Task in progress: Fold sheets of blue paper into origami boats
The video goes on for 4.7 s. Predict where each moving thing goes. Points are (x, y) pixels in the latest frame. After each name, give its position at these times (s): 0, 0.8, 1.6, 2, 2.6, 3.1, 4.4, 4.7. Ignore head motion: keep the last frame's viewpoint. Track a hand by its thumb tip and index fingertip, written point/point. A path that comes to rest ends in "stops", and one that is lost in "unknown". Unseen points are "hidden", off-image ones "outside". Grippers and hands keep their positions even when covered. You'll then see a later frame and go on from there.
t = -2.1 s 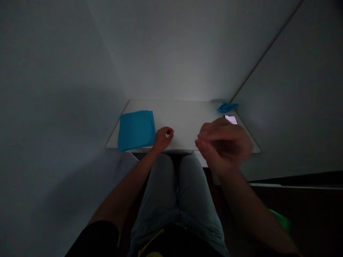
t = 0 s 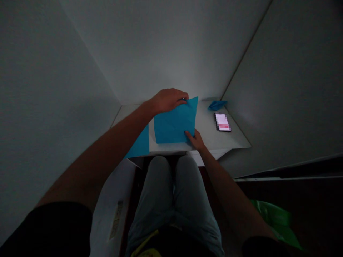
blue paper sheet: (176, 123) (176, 131) (174, 132) (175, 137) (172, 134) (187, 122) (173, 140) (173, 140)
left hand: (185, 102)/(184, 102) (167, 129)/(166, 128) (163, 127)/(162, 125) (160, 128)/(162, 128) (162, 128)/(159, 122) (163, 127)/(161, 124) (166, 135)/(172, 137) (172, 139)/(172, 134)
right hand: (185, 131)/(184, 131) (188, 128)/(188, 128) (190, 128)/(190, 126) (192, 129)/(191, 130) (184, 133)/(186, 129) (198, 125)/(195, 121) (183, 131)/(185, 127) (178, 136)/(184, 127)

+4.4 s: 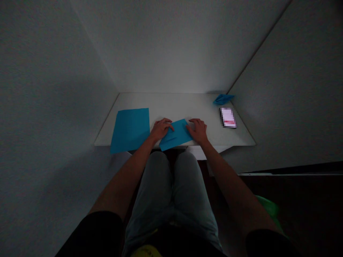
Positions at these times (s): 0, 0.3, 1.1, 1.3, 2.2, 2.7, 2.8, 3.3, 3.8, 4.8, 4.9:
blue paper sheet: (177, 134) (177, 134) (176, 134) (176, 133) (178, 127) (178, 128) (178, 127) (178, 127) (178, 127) (180, 127) (180, 130)
left hand: (167, 127)/(174, 130) (173, 133)/(174, 127) (172, 129)/(173, 125) (174, 131)/(173, 125) (175, 136)/(177, 127) (171, 128)/(173, 125) (169, 126)/(172, 123) (170, 128)/(175, 128) (171, 134)/(176, 129) (166, 122)/(163, 126) (166, 125)/(163, 128)
right hand: (186, 125)/(188, 121) (180, 129)/(187, 121) (182, 131)/(181, 128) (183, 130)/(182, 127) (183, 127)/(184, 125) (184, 129)/(185, 123) (187, 127)/(186, 121) (188, 128)/(184, 127) (183, 133)/(182, 128) (193, 124)/(192, 125) (192, 126)/(192, 127)

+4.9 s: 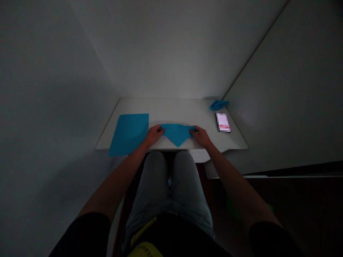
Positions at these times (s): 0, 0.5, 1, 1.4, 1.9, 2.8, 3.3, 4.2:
blue paper sheet: (178, 133) (179, 140) (179, 145) (179, 146) (180, 144) (179, 144) (180, 148) (179, 135)
left hand: (165, 129)/(162, 132) (166, 139)/(170, 136) (163, 149)/(168, 143) (165, 145)/(167, 143) (166, 143)/(165, 135) (167, 143)/(165, 137) (164, 146)/(170, 144) (168, 139)/(167, 138)
right hand: (189, 130)/(189, 131) (190, 137)/(186, 135) (192, 150)/(188, 143) (192, 144)/(188, 142) (191, 141)/(187, 133) (191, 141)/(187, 134) (193, 145)/(188, 143) (190, 139)/(191, 139)

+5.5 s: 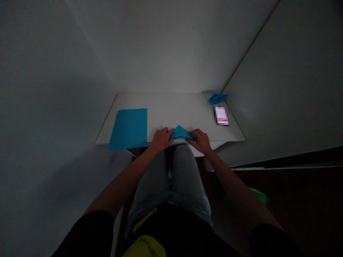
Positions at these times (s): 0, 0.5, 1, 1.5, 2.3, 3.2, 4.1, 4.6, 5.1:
blue paper sheet: (180, 133) (182, 125) (177, 127) (174, 132) (176, 135) (177, 129) (176, 131) (175, 123) (177, 127)
left hand: (172, 138)/(173, 129) (171, 131)/(173, 123) (170, 127)/(169, 120) (168, 133)/(170, 128) (169, 132)/(176, 127) (172, 132)/(172, 134) (174, 126)/(175, 127) (173, 127)/(172, 124) (179, 133)/(176, 126)
right hand: (186, 139)/(188, 133) (187, 124)/(195, 118) (181, 125)/(179, 119) (183, 135)/(179, 132) (182, 132)/(178, 129) (182, 135)/(182, 136) (182, 127)/(180, 126) (180, 126)/(181, 125) (176, 127)/(175, 122)

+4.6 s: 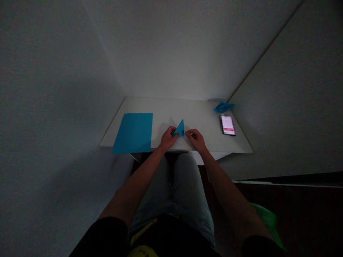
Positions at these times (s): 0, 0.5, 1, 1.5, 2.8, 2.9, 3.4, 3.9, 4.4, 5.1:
blue paper sheet: (180, 129) (182, 134) (183, 133) (181, 132) (183, 126) (183, 126) (181, 130) (182, 130) (184, 135) (191, 129)
left hand: (178, 133)/(177, 130) (183, 140)/(181, 132) (183, 139)/(182, 129) (175, 135)/(179, 131) (172, 123)/(168, 129) (173, 124)/(170, 128) (177, 127)/(175, 131) (167, 122)/(169, 126) (171, 123)/(172, 130) (171, 123)/(172, 126)
right hand: (185, 133)/(186, 132) (180, 134)/(180, 129) (183, 133)/(182, 126) (188, 130)/(185, 130) (194, 126)/(194, 130) (192, 126)/(194, 130) (186, 131)/(189, 135) (195, 126)/(190, 130) (199, 143)/(194, 138) (200, 144)/(195, 140)

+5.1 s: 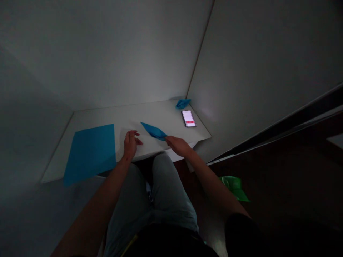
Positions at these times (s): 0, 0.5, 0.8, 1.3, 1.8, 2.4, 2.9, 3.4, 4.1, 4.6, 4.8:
blue paper sheet: (154, 131) (178, 111) (172, 106) (168, 109) stops
blue paper sheet: (92, 152) (92, 152) (92, 152) (92, 152) (104, 149) (143, 135) (143, 137) (140, 137) (142, 137) (142, 139) (143, 142)
left hand: (132, 130)/(136, 132) (135, 131)/(139, 135) (138, 131)/(140, 136) (139, 134)/(139, 137) (103, 173)/(111, 158) (136, 161)/(133, 142) (132, 144)/(129, 143) (140, 146)/(138, 136) (141, 143)/(137, 133) (129, 139)/(129, 132) (138, 154)/(137, 140)
right hand: (167, 143)/(162, 140) (180, 123)/(177, 122) (170, 119)/(169, 115) (156, 133)/(157, 124) (150, 138)/(152, 132) (155, 144)/(151, 142) (155, 136)/(162, 122) (148, 143)/(143, 137) (150, 137)/(147, 130) (151, 145)/(150, 135) (153, 157)/(151, 137)

